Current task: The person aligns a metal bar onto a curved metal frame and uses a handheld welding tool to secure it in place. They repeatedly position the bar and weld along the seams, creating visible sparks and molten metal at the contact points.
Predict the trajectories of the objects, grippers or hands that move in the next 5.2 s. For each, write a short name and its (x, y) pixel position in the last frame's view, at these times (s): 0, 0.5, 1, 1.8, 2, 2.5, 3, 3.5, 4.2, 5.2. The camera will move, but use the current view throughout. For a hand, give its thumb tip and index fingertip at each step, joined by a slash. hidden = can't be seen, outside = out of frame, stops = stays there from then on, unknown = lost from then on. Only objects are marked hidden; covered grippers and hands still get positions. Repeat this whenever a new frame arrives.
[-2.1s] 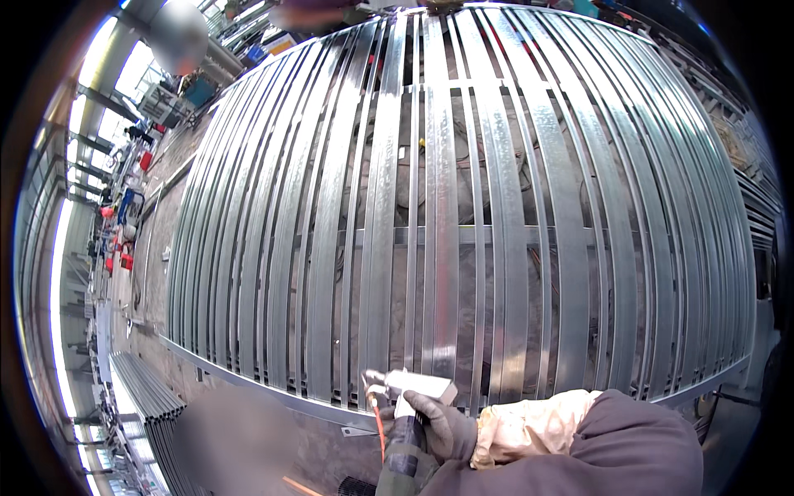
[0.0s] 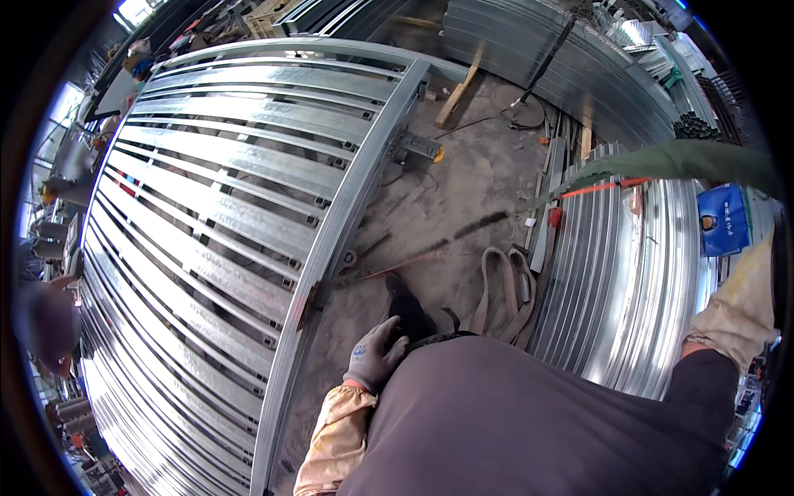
silver handheld laser welding gun with green-sleeved cable: hidden hidden outside outside outside outside outside (363, 43) (371, 53) (370, 51)
left hand: (405, 342)/(397, 319) (414, 202)/(408, 186) (393, 121)/(375, 110) (361, 125)/(344, 131) (354, 137)/(341, 148) (357, 127)/(345, 139) outside (392, 4)/(402, 6) (396, 9)/(400, 11) (389, 6)/(405, 8)

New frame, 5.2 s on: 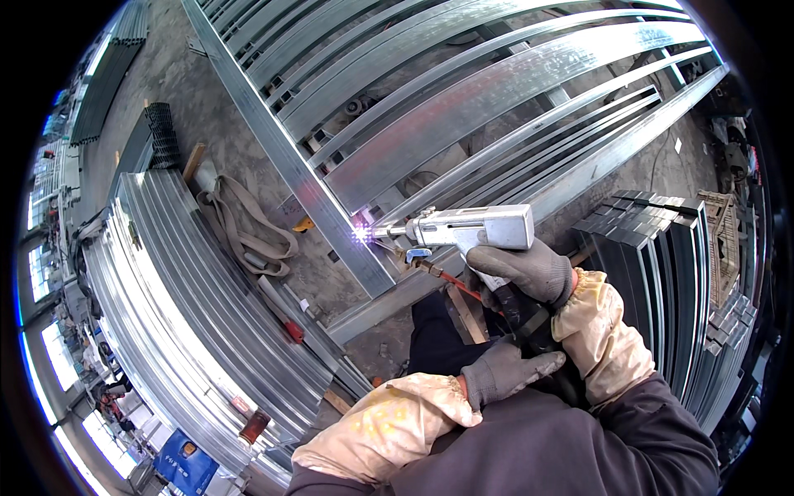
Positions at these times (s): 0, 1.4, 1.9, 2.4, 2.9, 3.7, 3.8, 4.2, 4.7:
silver handheld laser welding gun with green-sleeved cable: (471, 231) (477, 242) (471, 246) (467, 250) (500, 243) (570, 303) (535, 330) (485, 341) (488, 305)
left hand: (565, 354)/(542, 376) (561, 363)/(552, 365) (560, 370)/(551, 372) (559, 371)/(555, 361) (572, 392)/(579, 359) outside/(403, 468) outside/(387, 483) outside/(382, 479) outside/(424, 459)
right hand: (470, 257)/(461, 254) (473, 273)/(462, 272) (468, 276)/(455, 272) (463, 280)/(452, 277) (506, 301)/(486, 239) (554, 321)/(506, 328) (519, 334)/(476, 348) (456, 337)/(421, 332) (458, 297)/(415, 299)

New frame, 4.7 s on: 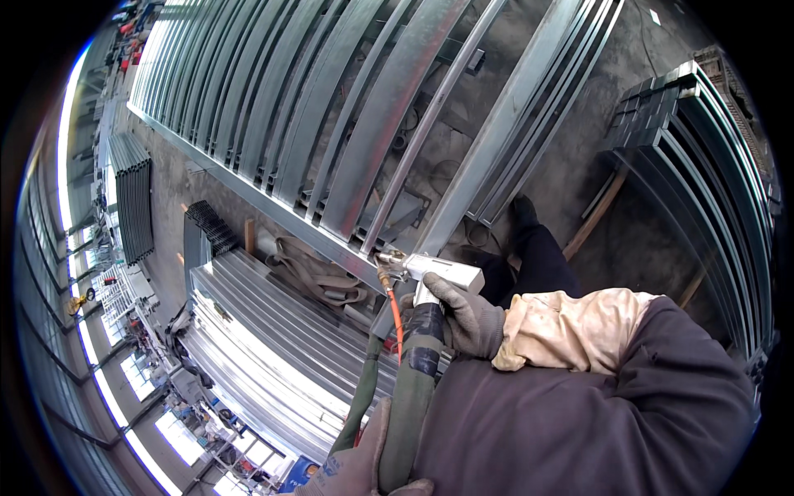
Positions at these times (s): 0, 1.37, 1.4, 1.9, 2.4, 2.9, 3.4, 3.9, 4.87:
silver handheld laser welding gun with green-sleeved cable: (437, 274) (433, 274) (434, 273) (430, 279) (419, 275) (466, 196) (372, 256) (330, 387) hidden
left hand: (425, 492)/(393, 405) (417, 488)/(378, 402) (415, 487)/(377, 400) outside/(377, 411) outside/(369, 423) (420, 442)/(390, 374) (352, 443)/(331, 385) (306, 428)/(291, 395) (287, 321)/(289, 293)
right hand: (429, 274)/(405, 286) (428, 274)/(399, 283) (428, 274)/(399, 282) (425, 273)/(397, 284) (410, 276)/(383, 290) (465, 203)/(431, 224) (392, 256)/(371, 255) (337, 389)/(343, 340) unknown

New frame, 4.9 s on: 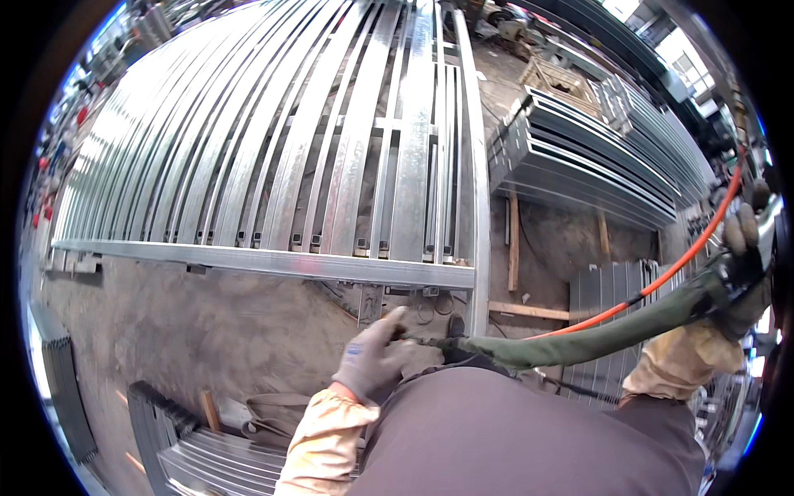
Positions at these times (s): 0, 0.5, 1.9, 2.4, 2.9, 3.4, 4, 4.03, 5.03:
silver handheld laser welding gun with green-sleeved cable: (769, 236) hidden (434, 186) (438, 197) (422, 195) (418, 201) stops
left hand: (411, 344)/(404, 308) (325, 275)/(318, 255) (539, 356)/(585, 355) (558, 307)/(601, 318) (532, 260)/(577, 265) (509, 243)/(576, 240) (507, 233)/(552, 219) (508, 233)/(550, 218) (509, 245)/(568, 228)

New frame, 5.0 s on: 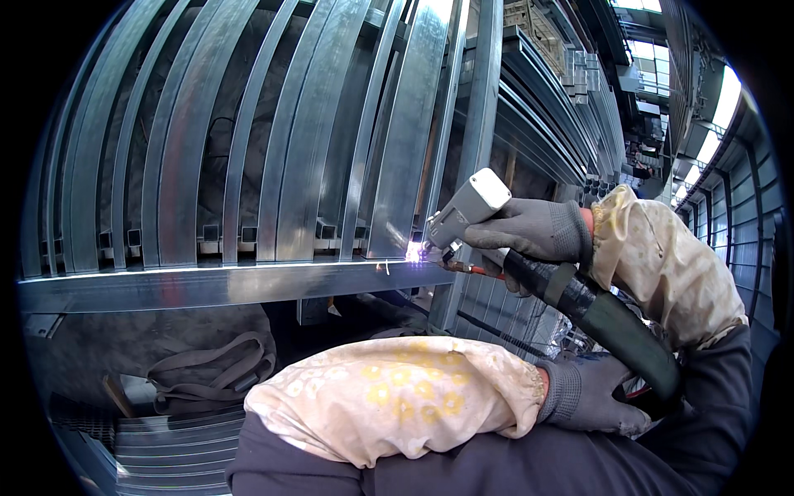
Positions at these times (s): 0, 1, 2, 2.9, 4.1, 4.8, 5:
silver handheld laser welding gun with green-sleeved cable: (468, 211) (574, 201) (571, 316) (665, 374) (692, 288) (477, 214) (463, 207)
left hand: (640, 425)/(655, 390) (589, 437)/(597, 403) (391, 201)/(408, 190) (382, 200)/(403, 170) (373, 202)/(387, 157) (394, 198)/(400, 159) (455, 269)/(442, 259)
right hand: (466, 237)/(460, 245) (588, 220)/(561, 220) (568, 336)/(568, 296) (689, 378)/(687, 344) (700, 289)/(702, 265) (493, 233)/(468, 231) (478, 225)/(461, 230)

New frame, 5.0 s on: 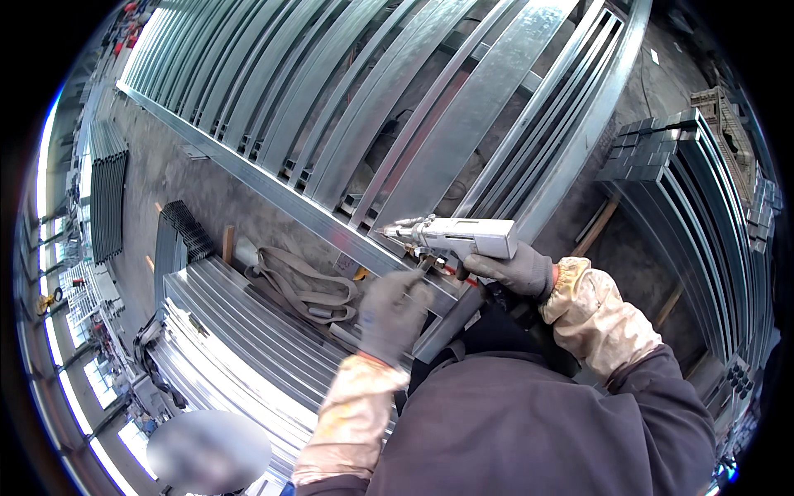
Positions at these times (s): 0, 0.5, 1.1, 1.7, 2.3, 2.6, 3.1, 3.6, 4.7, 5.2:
silver handheld laser welding gun with green-sleeved cable: (465, 238) (452, 234) (447, 235) (448, 237) (450, 238) (453, 240) (456, 245) (460, 248) (467, 256) (472, 261)
left hand: (423, 288)/(418, 273) (452, 292)/(431, 261) (451, 294)/(425, 262) (452, 293)/(426, 262) (453, 297)/(425, 262) (448, 305)/(424, 270) (429, 310)/(405, 280) stops
right hand: (466, 261)/(458, 262) (454, 258)/(447, 258) (449, 262)/(436, 246) (450, 265)/(435, 239) (452, 268)/(434, 239) (454, 268)/(437, 241) (458, 271)/(442, 242) (461, 275)/(446, 249) (467, 284)/(452, 261) (473, 287)/(455, 260)

